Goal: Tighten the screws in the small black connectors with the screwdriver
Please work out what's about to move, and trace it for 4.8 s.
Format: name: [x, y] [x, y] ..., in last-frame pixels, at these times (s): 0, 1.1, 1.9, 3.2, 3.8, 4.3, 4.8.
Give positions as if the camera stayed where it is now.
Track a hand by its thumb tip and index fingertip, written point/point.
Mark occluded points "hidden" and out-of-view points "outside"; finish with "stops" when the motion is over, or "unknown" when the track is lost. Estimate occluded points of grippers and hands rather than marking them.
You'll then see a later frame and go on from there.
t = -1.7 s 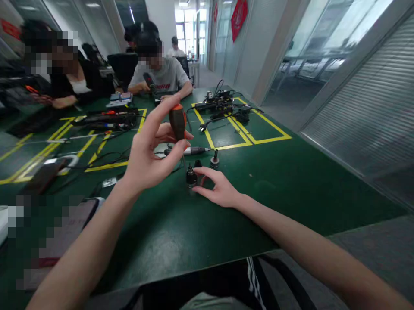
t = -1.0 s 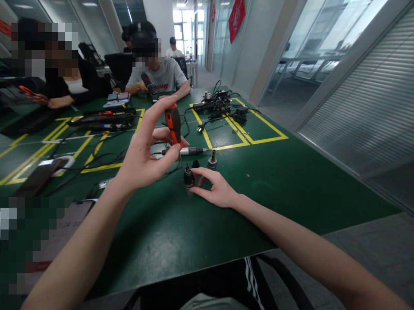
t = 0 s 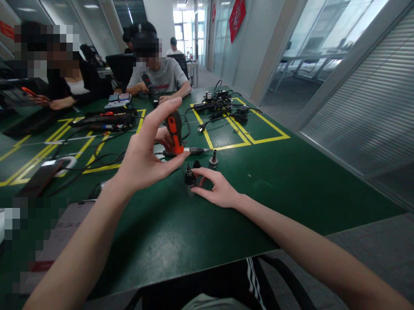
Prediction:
left hand: [190, 158]/[184, 100] [184, 153]/[184, 96] [187, 153]/[186, 97] [186, 150]/[184, 95] [188, 151]/[181, 90] [189, 152]/[187, 94] [186, 154]/[192, 96]

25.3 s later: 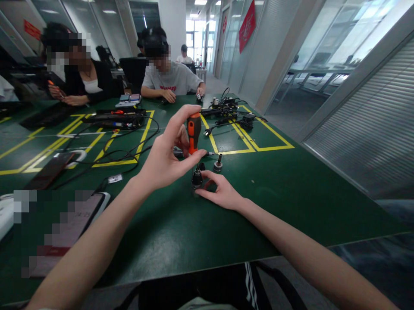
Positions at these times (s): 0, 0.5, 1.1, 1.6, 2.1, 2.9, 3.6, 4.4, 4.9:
left hand: [205, 156]/[205, 107] [204, 155]/[203, 108] [198, 142]/[194, 114] [201, 146]/[202, 111] [201, 147]/[200, 112] [194, 142]/[199, 113] [201, 151]/[199, 112] [202, 157]/[208, 108] [196, 162]/[206, 105]

